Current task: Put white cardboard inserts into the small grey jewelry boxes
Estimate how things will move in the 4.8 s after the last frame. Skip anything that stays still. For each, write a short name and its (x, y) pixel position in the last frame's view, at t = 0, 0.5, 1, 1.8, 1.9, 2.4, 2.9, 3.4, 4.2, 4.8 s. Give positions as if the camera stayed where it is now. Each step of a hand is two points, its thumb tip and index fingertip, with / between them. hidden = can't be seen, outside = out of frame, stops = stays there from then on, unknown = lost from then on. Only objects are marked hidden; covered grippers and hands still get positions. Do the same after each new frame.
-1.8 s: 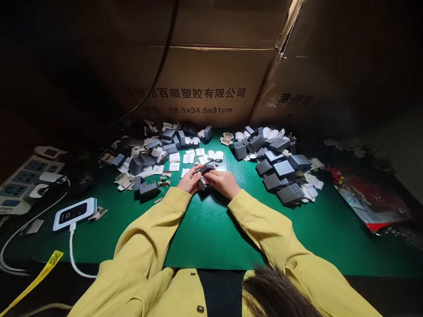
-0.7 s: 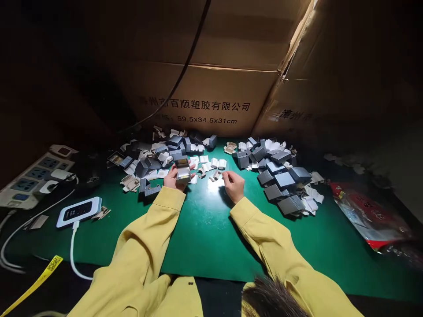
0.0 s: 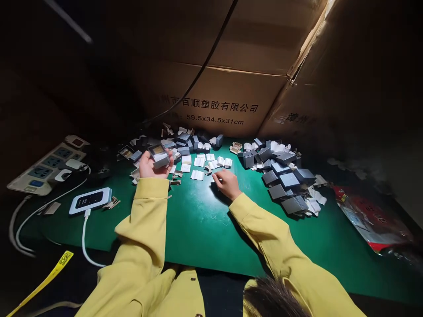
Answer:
small grey hinged jewelry box: (159, 157) (204, 175) (213, 180) (223, 181) (223, 182) (226, 183) (227, 182) (223, 184) (210, 180) (213, 182)
flat white cardboard insert: (210, 157) (210, 157) (240, 175) (240, 173) (236, 175) (231, 176) (227, 178) (223, 182) hidden hidden
folded white cardboard insert: (225, 162) (225, 162) (225, 162) (225, 162) (225, 162) (225, 162) (225, 162) (225, 162) (223, 164) (228, 173)
left hand: (153, 151)/(164, 147) (194, 168)/(207, 166) (208, 173)/(216, 171) (222, 177)/(226, 169) (222, 176)/(225, 170) (224, 178)/(227, 173) (226, 178)/(228, 175) (223, 182)/(226, 174) (218, 172)/(218, 170) (218, 176)/(220, 172)
right hand: (215, 173)/(214, 176) (212, 159)/(211, 156) (238, 177)/(241, 175) (244, 174)/(241, 174) (242, 175)/(239, 175) (236, 177)/(234, 178) (232, 180)/(229, 177) (230, 187)/(223, 178) (232, 169)/(224, 159) (227, 178)/(226, 165)

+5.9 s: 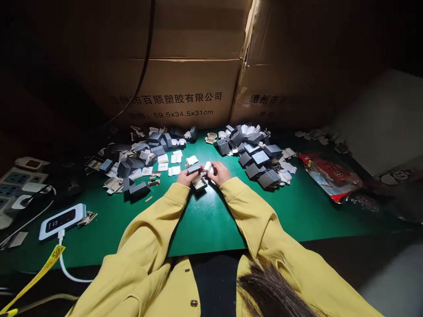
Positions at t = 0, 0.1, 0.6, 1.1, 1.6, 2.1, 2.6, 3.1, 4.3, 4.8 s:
folded white cardboard insert: (209, 168) (210, 167) (211, 165) (210, 164) (211, 164) (206, 167) (211, 166) (214, 162) (215, 161) (211, 163)
left hand: (201, 171)/(202, 167) (198, 168)/(198, 165) (197, 169)/(193, 166) (191, 169)/(189, 162) (187, 167)/(186, 161) (204, 178)/(203, 176) (174, 169)/(178, 168) (171, 164)/(169, 155) (188, 180)/(187, 167) (192, 180)/(192, 167)
right hand: (209, 173)/(207, 163) (209, 171)/(208, 163) (209, 169)/(208, 161) (209, 168)/(208, 160) (212, 164)/(210, 161) (207, 170)/(203, 165) (213, 166)/(210, 161) (214, 163)/(214, 159) (212, 167)/(214, 158) (207, 169)/(211, 157)

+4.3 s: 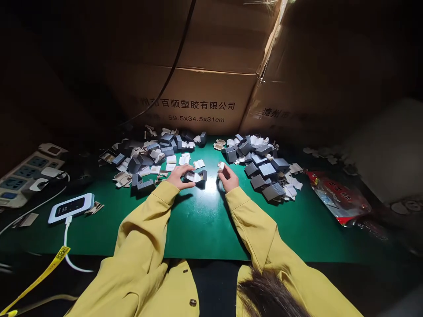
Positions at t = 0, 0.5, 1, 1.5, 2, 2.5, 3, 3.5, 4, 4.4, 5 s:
folded white cardboard insert: (222, 167) (218, 168) (207, 176) (207, 175) (219, 171) (223, 176) (219, 181) (219, 179) (208, 174) (205, 177) (204, 178)
left hand: (193, 182)/(194, 170) (198, 183)/(199, 170) (199, 184)/(198, 165) (203, 186)/(203, 173) (200, 183)/(199, 179) (198, 182)/(197, 179) (200, 184)/(200, 181) (200, 185)/(199, 181) (201, 187)/(200, 183) (202, 187)/(202, 182) (202, 187)/(201, 175)
right hand: (218, 172)/(221, 164) (214, 174)/(218, 162) (204, 184)/(208, 164) (202, 181)/(211, 161) (214, 175)/(222, 168) (225, 180)/(220, 173) (216, 188)/(214, 177) (218, 185)/(217, 174) (209, 180)/(207, 172) (206, 183)/(205, 174) (207, 187)/(205, 176)

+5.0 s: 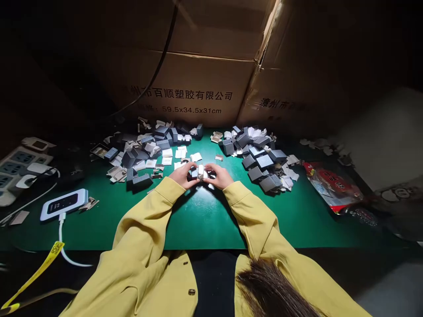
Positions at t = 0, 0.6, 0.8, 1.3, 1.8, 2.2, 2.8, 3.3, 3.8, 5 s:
left hand: (199, 180)/(198, 169) (198, 181)/(199, 170) (198, 181)/(199, 170) (200, 180)/(202, 171) (198, 180)/(197, 176) (199, 180)/(198, 178) (198, 181)/(199, 176) (197, 181)/(198, 176) (197, 180)/(198, 174) (199, 179)/(200, 173)
right hand: (204, 180)/(202, 169) (204, 180)/(202, 180) (204, 180)/(203, 181) (206, 186)/(201, 178) (205, 184)/(201, 178) (201, 183)/(201, 178) (199, 182)/(196, 174) (200, 183)/(197, 179) (199, 181)/(196, 178) (202, 180)/(201, 174)

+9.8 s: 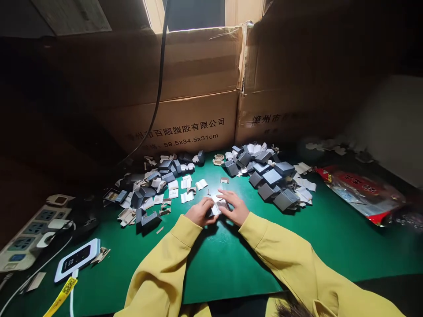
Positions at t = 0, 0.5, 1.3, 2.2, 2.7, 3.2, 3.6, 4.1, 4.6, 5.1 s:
small grey hinged jewelry box: (214, 210) (220, 212) (219, 207) (221, 206) (223, 208) (223, 211) (247, 175) hidden hidden hidden
left hand: (216, 216)/(215, 209) (224, 217)/(221, 213) (222, 213)/(220, 205) (220, 205)/(216, 198) (224, 216)/(223, 199) (223, 218)/(223, 201) (247, 184)/(248, 166) (265, 155)/(264, 136) (184, 196)/(184, 189) (186, 210)/(183, 210)
right hand: (220, 206)/(215, 198) (222, 201)/(222, 201) (226, 196)/(224, 196) (222, 202)/(223, 194) (219, 206)/(220, 210) (220, 209)/(222, 211) (251, 172)/(251, 177) (283, 160)/(282, 156) unknown

